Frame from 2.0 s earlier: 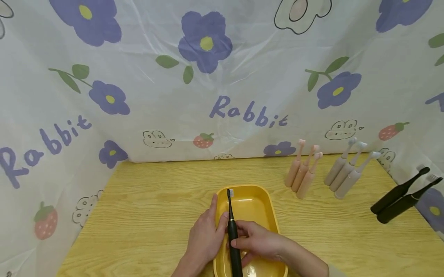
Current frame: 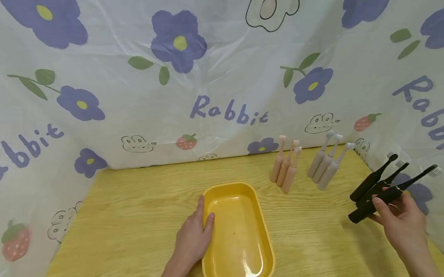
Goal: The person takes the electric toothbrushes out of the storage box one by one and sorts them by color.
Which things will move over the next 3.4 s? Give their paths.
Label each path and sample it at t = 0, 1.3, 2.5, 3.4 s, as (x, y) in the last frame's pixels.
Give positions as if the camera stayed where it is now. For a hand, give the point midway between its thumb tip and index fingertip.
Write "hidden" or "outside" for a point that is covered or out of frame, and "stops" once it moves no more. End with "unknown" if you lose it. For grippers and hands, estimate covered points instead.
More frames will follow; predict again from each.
right hand: (365, 191) (382, 194) (369, 203) unknown

